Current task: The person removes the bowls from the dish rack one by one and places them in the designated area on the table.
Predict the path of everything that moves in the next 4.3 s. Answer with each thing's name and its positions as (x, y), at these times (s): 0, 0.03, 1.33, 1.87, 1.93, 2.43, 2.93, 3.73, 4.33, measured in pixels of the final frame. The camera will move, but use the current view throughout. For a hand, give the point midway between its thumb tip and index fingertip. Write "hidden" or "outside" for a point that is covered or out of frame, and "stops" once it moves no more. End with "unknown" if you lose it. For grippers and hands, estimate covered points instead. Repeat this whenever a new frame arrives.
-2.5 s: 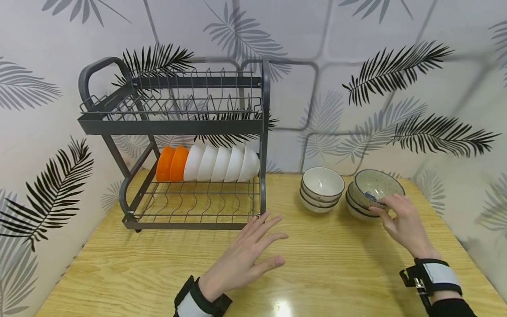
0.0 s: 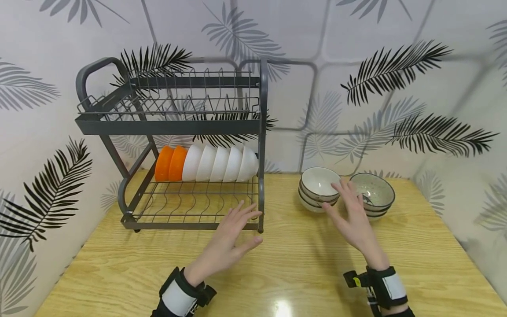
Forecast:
orange bowl: (163, 164) (163, 164) (163, 164) (163, 164) (163, 164) (164, 163) (165, 163) (160, 151) (161, 148)
left hand: (263, 220) (261, 218) (179, 157) (176, 153) (175, 153) unknown

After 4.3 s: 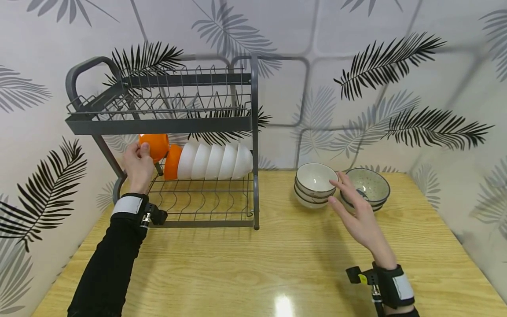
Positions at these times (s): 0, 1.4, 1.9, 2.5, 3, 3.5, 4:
orange bowl: (154, 147) (229, 173) (283, 210) (320, 235) stops
left hand: (158, 146) (231, 193) (278, 229) (304, 242) (308, 243) (298, 232) (258, 200)
right hand: (325, 188) (336, 183) stops

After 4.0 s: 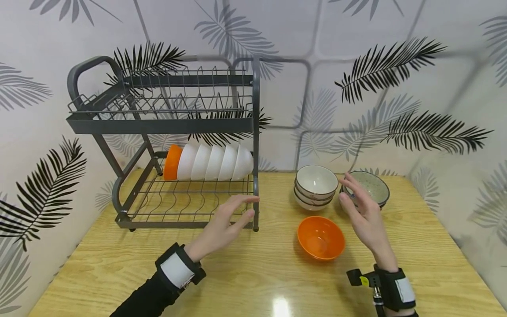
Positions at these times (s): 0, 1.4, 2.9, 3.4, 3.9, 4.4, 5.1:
orange bowl: (172, 163) (172, 163) (169, 163) (162, 161) (166, 163) (187, 164) (252, 187)
left hand: (258, 202) (183, 155) (171, 157) (164, 159) (168, 165) (187, 173) (252, 208)

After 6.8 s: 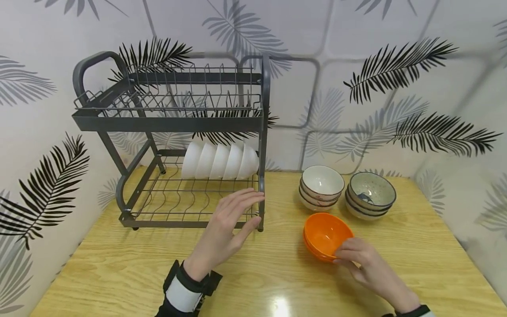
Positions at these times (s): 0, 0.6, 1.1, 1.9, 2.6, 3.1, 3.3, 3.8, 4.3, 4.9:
white bowl: (191, 160) (191, 160) (191, 160) (191, 160) (192, 160) (192, 160) (193, 160) (191, 160) (187, 159) (179, 158)
left hand: (263, 204) (261, 204) (242, 193) (197, 168) (190, 159) (193, 160) (192, 161) (190, 163) (187, 161) (178, 163)
right hand: (327, 252) (324, 248) (317, 225) (307, 221) (309, 220) stops

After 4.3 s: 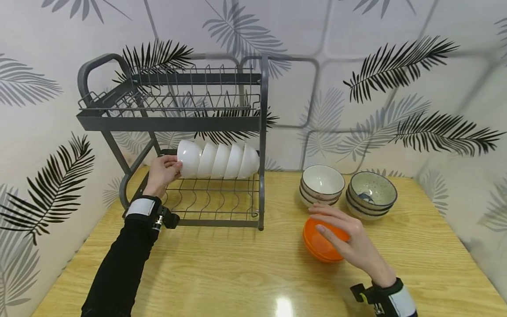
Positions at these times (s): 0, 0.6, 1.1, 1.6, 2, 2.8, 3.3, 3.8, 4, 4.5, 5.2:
white bowl: (189, 158) (181, 157) (194, 161) (214, 184) (253, 215) (284, 223) (339, 209) (377, 226) (383, 234) (391, 246) (391, 244)
left hand: (188, 161) (179, 163) (190, 173) (213, 200) (242, 229) (262, 238) (250, 227) (244, 224) (243, 225) (243, 225) (230, 208)
right hand: (309, 218) (311, 217) (313, 217) (313, 216) (294, 217) (295, 239) (345, 229) (375, 245) (379, 253) (384, 265) (354, 237)

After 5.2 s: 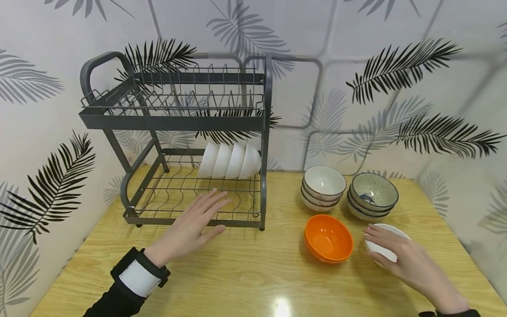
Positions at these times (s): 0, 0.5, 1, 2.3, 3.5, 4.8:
white bowl: (208, 160) (208, 160) (208, 160) (208, 160) (209, 160) (194, 148)
left hand: (232, 208) (215, 189) (200, 174) (211, 156) (212, 157) (194, 151)
right hand: (355, 238) (342, 235) (341, 237) (339, 239) (341, 241) (343, 239)

